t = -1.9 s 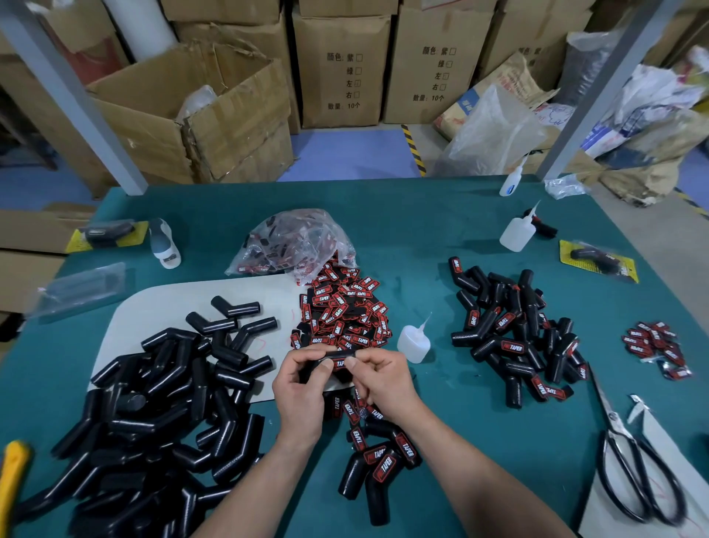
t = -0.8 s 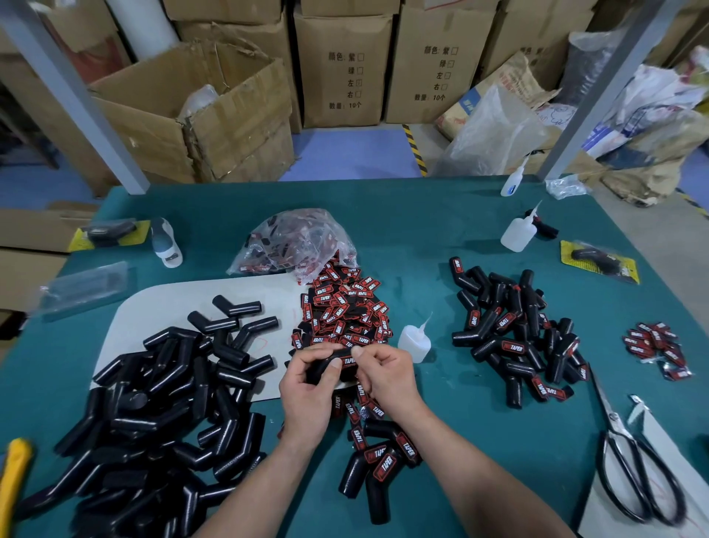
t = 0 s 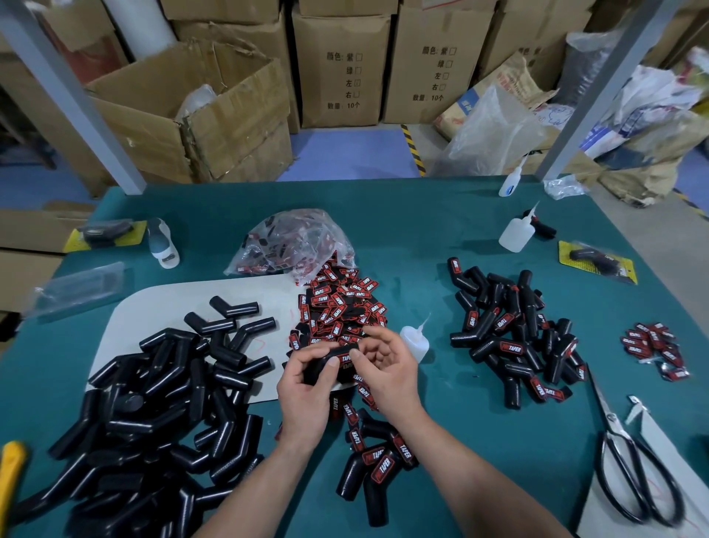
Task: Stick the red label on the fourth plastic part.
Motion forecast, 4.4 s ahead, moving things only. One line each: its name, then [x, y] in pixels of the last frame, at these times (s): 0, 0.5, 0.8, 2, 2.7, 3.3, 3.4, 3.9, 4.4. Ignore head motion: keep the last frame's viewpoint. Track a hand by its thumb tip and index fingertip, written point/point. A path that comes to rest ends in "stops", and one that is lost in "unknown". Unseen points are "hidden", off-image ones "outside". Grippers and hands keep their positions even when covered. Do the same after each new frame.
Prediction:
left hand: [333, 360]/[329, 352] [341, 366]/[333, 348] [341, 365]/[333, 349] [351, 369]/[335, 350] [343, 362]/[330, 347] [334, 361]/[324, 345] [331, 361]/[325, 346] [329, 360]/[326, 349] [324, 358]/[322, 353]
right hand: [352, 352]/[363, 330] [356, 349]/[366, 329] [356, 350]/[366, 329] [358, 349]/[367, 330] [355, 349]/[362, 333] [347, 357]/[356, 335] [348, 356]/[356, 334] [338, 360]/[350, 334] [334, 362]/[347, 336]

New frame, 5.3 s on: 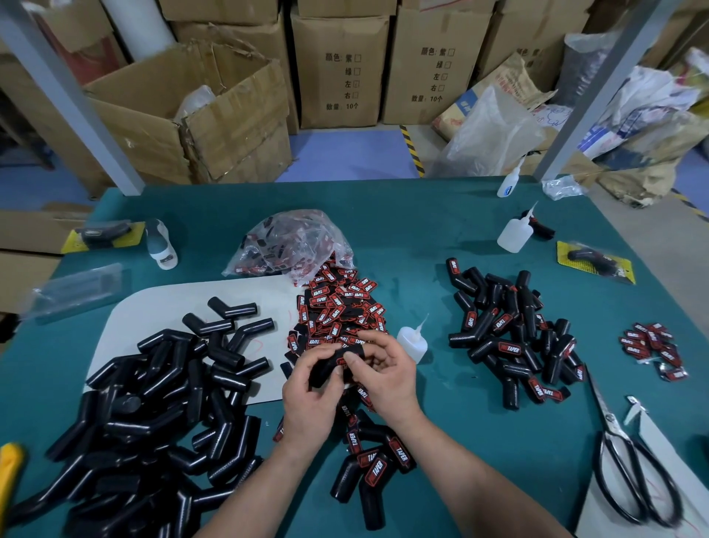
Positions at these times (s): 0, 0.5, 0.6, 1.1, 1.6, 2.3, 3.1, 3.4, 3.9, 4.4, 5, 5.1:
right hand: [347, 354]/[357, 331] [347, 352]/[358, 330] [347, 353]/[357, 330] [355, 349]/[360, 331] [364, 346]/[361, 332] [357, 350]/[360, 335] [359, 350]/[362, 334] [361, 345]/[360, 330] [342, 360]/[350, 329] [342, 360]/[346, 332] [357, 347]/[358, 325] [356, 347]/[359, 325]

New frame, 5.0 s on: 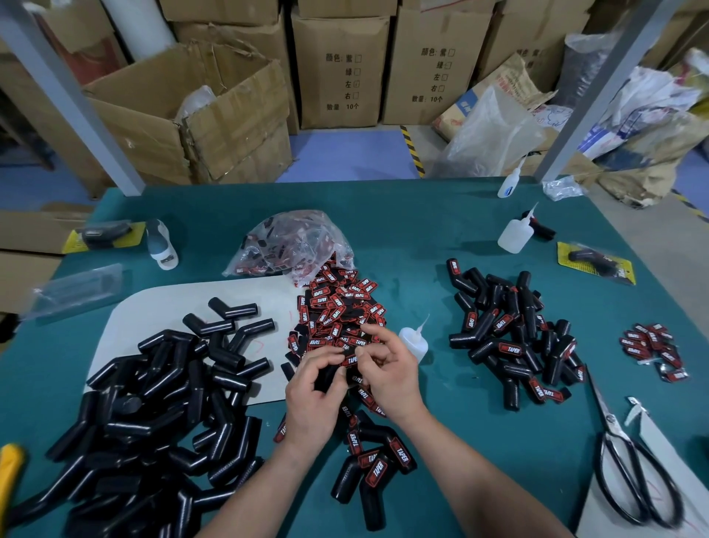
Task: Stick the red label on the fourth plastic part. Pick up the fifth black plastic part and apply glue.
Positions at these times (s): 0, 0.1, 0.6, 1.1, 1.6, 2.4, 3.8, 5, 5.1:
black angled plastic part with red label: [337, 364] [336, 363] [333, 361] [336, 360] [330, 358] [333, 358] [345, 425] hidden hidden
plain black angled plastic part: [223, 355] [223, 355] [223, 355] [223, 355] [223, 355] [223, 355] [223, 355] [336, 347] [331, 344]
left hand: [340, 368]/[343, 356] [340, 367]/[342, 355] [340, 366]/[331, 347] [346, 369]/[337, 346] [332, 366]/[328, 344] [314, 357]/[325, 348] [301, 346]/[306, 334] [336, 351]/[327, 334] [325, 352]/[318, 332]
right hand: [357, 348]/[359, 326] [357, 347]/[360, 326] [352, 350]/[355, 328] [344, 360]/[353, 333] [344, 362]/[349, 332] [347, 356]/[344, 336] [347, 400]/[349, 393] [355, 350]/[354, 340] [349, 356]/[345, 348]

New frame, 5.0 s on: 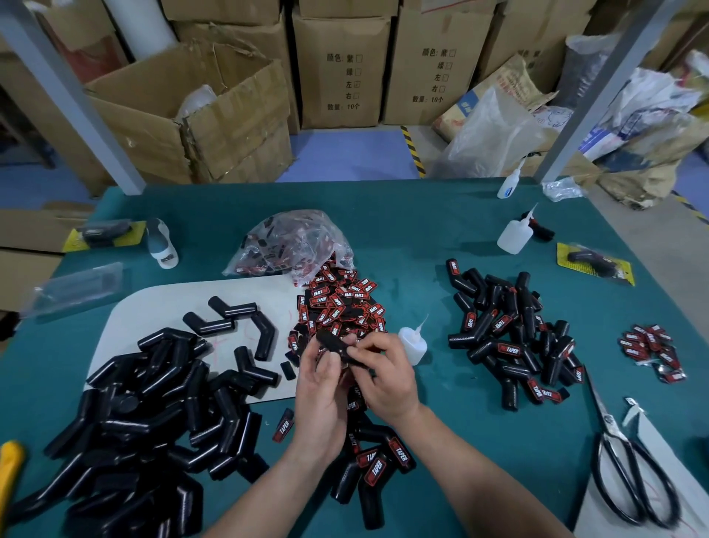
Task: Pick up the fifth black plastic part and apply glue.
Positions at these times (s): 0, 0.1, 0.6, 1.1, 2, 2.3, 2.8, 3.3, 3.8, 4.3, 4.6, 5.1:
plain black angled plastic part: [336, 346] [330, 343] [338, 359] [315, 388] [328, 352] [329, 355] [336, 361] stops
white glue squeeze bottle: [412, 345] [412, 345] [409, 346] [406, 341] [418, 337] [434, 342] [440, 349] [435, 353] stops
left hand: [335, 350]/[326, 333] [325, 351]/[317, 332] [342, 364]/[339, 347] [315, 393]/[316, 383] [329, 358]/[324, 334] [331, 363]/[327, 343] [337, 372]/[335, 349] stops
right hand: [354, 349]/[354, 340] [348, 355]/[345, 347] [399, 360]/[411, 335] [400, 342]/[410, 329] [408, 341]/[414, 334] [428, 341]/[424, 343] [437, 340]/[434, 346] [430, 348]/[432, 354] stops

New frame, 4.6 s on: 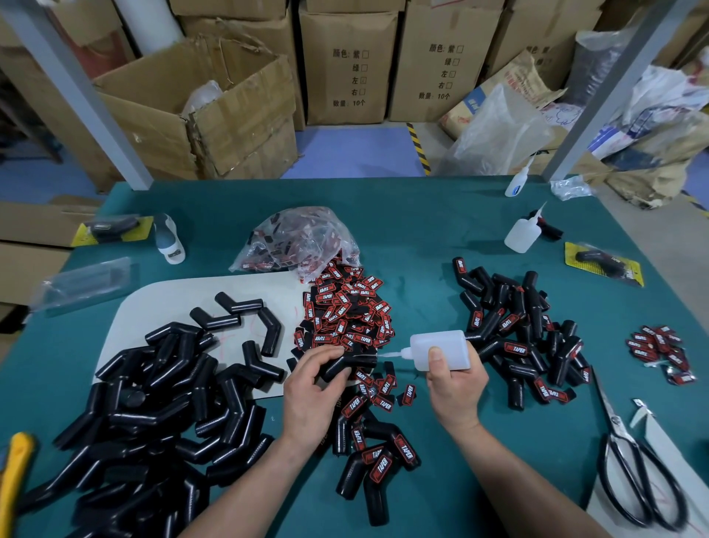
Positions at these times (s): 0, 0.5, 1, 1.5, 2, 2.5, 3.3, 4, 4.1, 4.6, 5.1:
left hand: [346, 369]/[346, 349] [345, 369]/[344, 349] [345, 368]/[343, 348] [345, 369]/[342, 349] [340, 366]/[339, 347] [336, 364]/[333, 345] [337, 365]/[334, 346] [337, 364]/[332, 346] [336, 365]/[332, 346] [338, 366]/[335, 348] [343, 371]/[342, 354]

